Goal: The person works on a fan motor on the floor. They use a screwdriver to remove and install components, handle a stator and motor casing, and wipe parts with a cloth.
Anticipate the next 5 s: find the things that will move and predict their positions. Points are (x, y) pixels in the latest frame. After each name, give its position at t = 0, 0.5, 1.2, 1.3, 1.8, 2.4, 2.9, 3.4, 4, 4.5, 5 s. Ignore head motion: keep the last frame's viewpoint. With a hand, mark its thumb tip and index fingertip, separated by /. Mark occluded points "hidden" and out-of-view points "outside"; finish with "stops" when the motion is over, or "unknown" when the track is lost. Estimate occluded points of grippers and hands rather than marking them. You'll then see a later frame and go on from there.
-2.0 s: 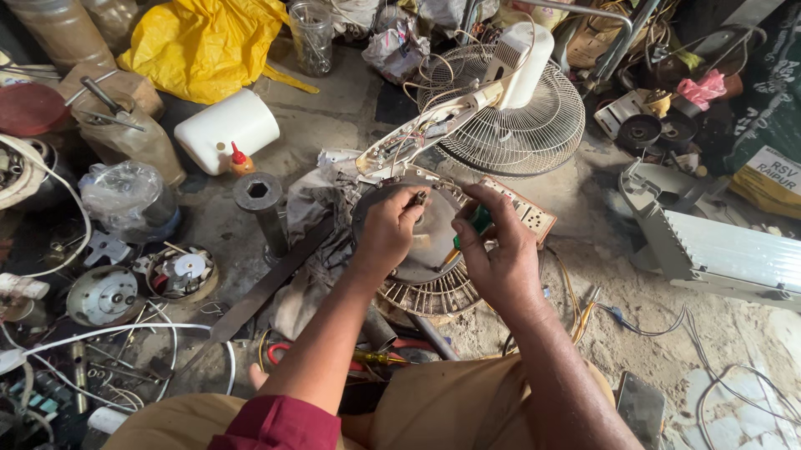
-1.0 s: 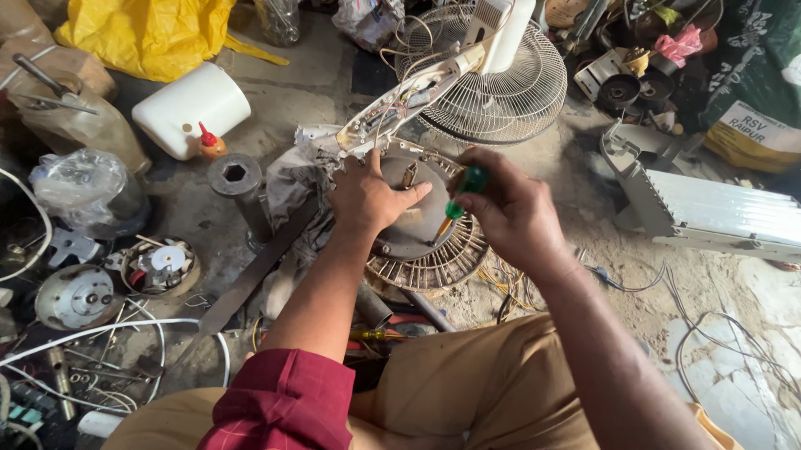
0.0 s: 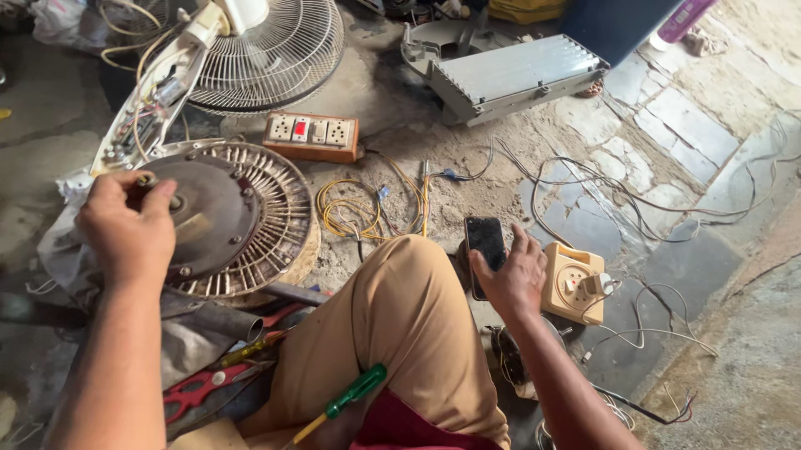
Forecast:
short metal pipe: (223, 320) (223, 320) (223, 320) (223, 320) (223, 320) (223, 320) (190, 319) (277, 271) (268, 231) (282, 211) (282, 218)
left hand: (169, 188)/(148, 187) (160, 190)/(157, 184) (165, 192)/(145, 197) (169, 189)/(141, 199) (162, 193)/(157, 185) (112, 210)/(81, 226) outside (91, 247)/(81, 242) (109, 245)/(87, 233) stops
right hand: (474, 254)/(508, 224) (464, 271)/(515, 256) (382, 282)/(385, 241) (340, 297)/(336, 258) (330, 302)/(321, 277) (316, 294)/(307, 279) (204, 343)/(199, 299) (256, 310)/(268, 263) (255, 256)/(258, 200) (255, 237)/(270, 182) (257, 255)/(265, 204)

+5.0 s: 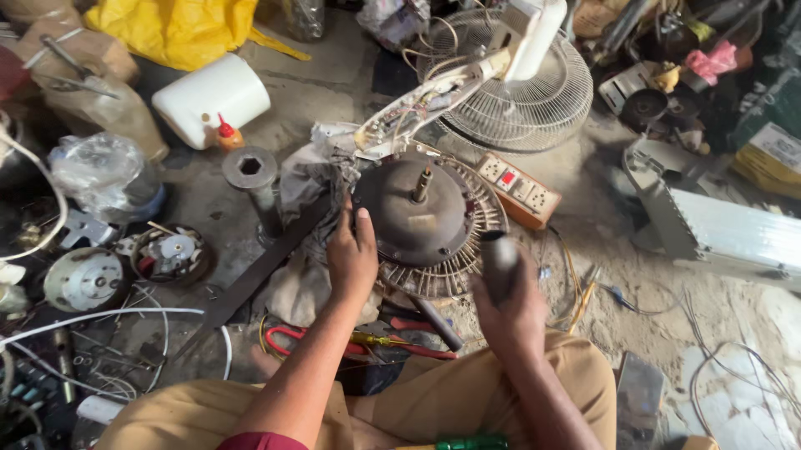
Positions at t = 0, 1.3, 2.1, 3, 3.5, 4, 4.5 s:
short metal pipe: (498, 265) (512, 267) (494, 229) (471, 259) (523, 239) (508, 253) (510, 234)
left hand: (365, 209)/(348, 188) (426, 187)/(431, 167) (446, 176)/(419, 174) (437, 183)/(426, 172) (447, 194)/(391, 148) (448, 198)/(396, 154) (459, 190)/(424, 173)
right hand: (463, 284)/(495, 246) (490, 273)/(508, 262) (474, 243)/(491, 226) (442, 272)/(457, 248) (493, 256)/(534, 220) (488, 270)/(513, 230) (504, 234)/(502, 227)

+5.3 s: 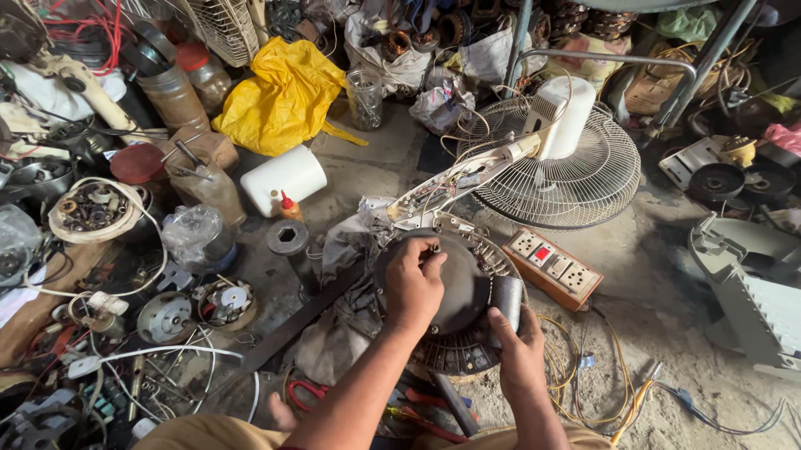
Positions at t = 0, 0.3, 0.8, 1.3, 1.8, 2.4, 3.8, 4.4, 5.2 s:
short metal pipe: (504, 310) (507, 310) (492, 336) (539, 311) (550, 312) (538, 307) hidden (540, 299) (540, 299)
round dark fan motor: (433, 283) (435, 280) (428, 284) (438, 290) (434, 290) (429, 286) (432, 287) (406, 282) (419, 351)
left hand: (444, 252)/(437, 241) (458, 256)/(413, 243) (380, 283)/(371, 262) (444, 266)/(449, 237) (447, 263)/(450, 253) (448, 259)/(430, 251) (451, 289)/(402, 236) (412, 339)/(390, 303) outside/(332, 223)
right hand: (494, 310)/(501, 299) (498, 312)/(501, 301) (484, 338)/(489, 323) (509, 320)/(541, 294) (521, 334)/(538, 293) (522, 304)/(529, 290) (497, 275)/(509, 251) (476, 194)/(458, 227) (719, 214)/(617, 277)

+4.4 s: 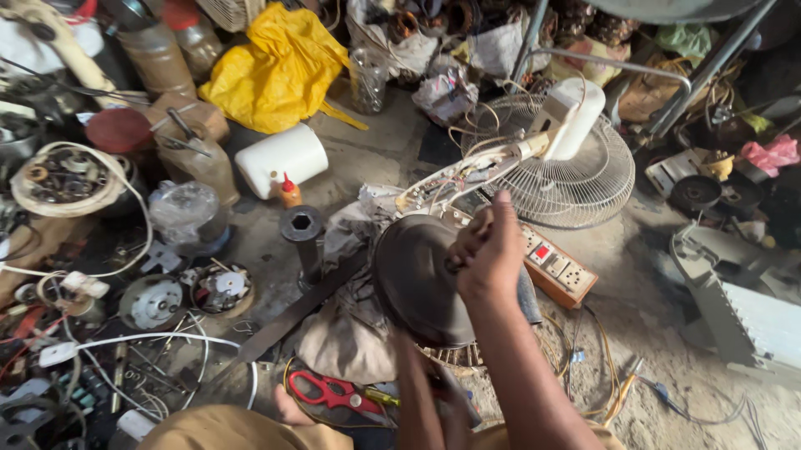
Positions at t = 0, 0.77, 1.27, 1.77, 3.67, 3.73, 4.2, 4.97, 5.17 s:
round dark fan motor: (425, 280) (483, 345) (473, 321) (457, 306) (482, 281) (469, 282) (454, 281) (468, 293) (461, 290)
left hand: (428, 338)/(405, 300) outside/(394, 221) (464, 352)/(471, 369) (388, 273)/(431, 312) (451, 264)/(434, 253) (445, 261)/(428, 248) (429, 300)/(398, 274) (286, 185)/(275, 160) (294, 178)/(290, 177)
right hand: (507, 195)/(485, 228) outside/(701, 299) (776, 214)/(666, 280) (657, 199)/(574, 257) (486, 276)/(489, 261) (484, 275)/(488, 254) (465, 253)/(494, 258) (484, 271)/(484, 258) (481, 271)/(483, 258)

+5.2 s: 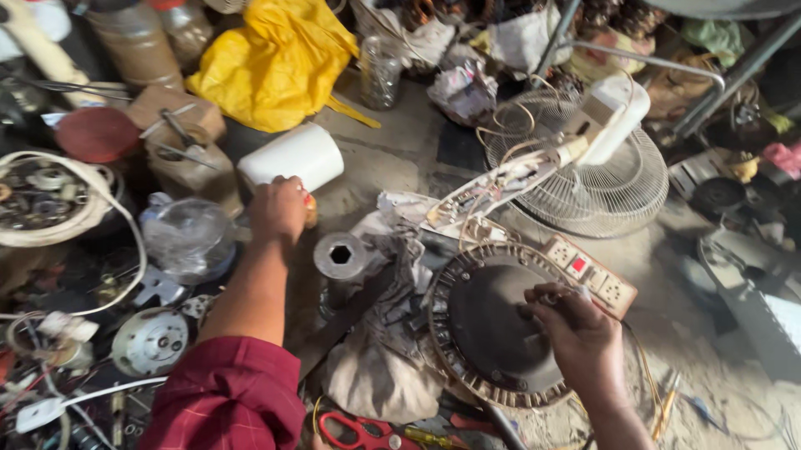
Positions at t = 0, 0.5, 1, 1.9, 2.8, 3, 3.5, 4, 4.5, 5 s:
round dark fan motor: (506, 325) (515, 328) (515, 328) (516, 335) (532, 345) (534, 346) (535, 376) (516, 339) (512, 332) (521, 335)
small oil bottle with red nozzle: (308, 207) (320, 220) (342, 340) (611, 359) (611, 359) (626, 359) (506, 434) (279, 256) (290, 254) (293, 259)
left hand: (306, 191)/(300, 189) (317, 200)/(312, 200) (259, 318)/(267, 286) (502, 407)/(477, 331) (503, 405)/(477, 328) (503, 404)/(477, 326) outside/(502, 425) (291, 251)/(268, 242) (307, 253)/(277, 256) (311, 320)/(281, 318)
right hand: (537, 311)/(538, 294) (657, 398)/(660, 383) outside/(505, 416) (619, 369)/(634, 350) (615, 369)/(633, 350) (634, 369)/(639, 356) outside/(502, 427) (543, 311)/(539, 283) (525, 300)/(558, 314) (402, 407)/(412, 381)

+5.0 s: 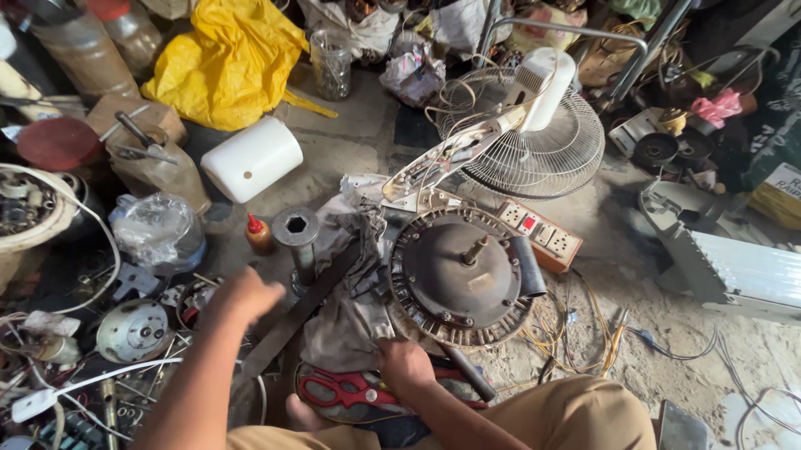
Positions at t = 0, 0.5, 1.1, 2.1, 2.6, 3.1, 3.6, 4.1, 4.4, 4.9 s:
round dark fan motor: (458, 273) (458, 273) (458, 273) (453, 272) (451, 265) (485, 261) (626, 391) (586, 393) (585, 396) (559, 342)
grey cloth rag: (347, 319) (423, 304) (411, 263) (426, 366) (390, 331) (397, 329) (397, 354) stops
left hand: (283, 288)/(256, 291) (421, 345)/(433, 316) (442, 331)/(408, 272) (427, 316)/(401, 284) (471, 394)/(460, 393) (471, 397)/(478, 387) outside/(541, 234) (565, 445)/(591, 333) (520, 374)/(504, 422) (403, 288)/(443, 314)
right hand: (374, 358)/(382, 336) (439, 351)/(447, 319) (465, 257)/(475, 242) (478, 217)/(466, 214) (551, 187)/(515, 210) (633, 154)/(587, 189) outside outside outside/(730, 276) (738, 173)/(651, 253)

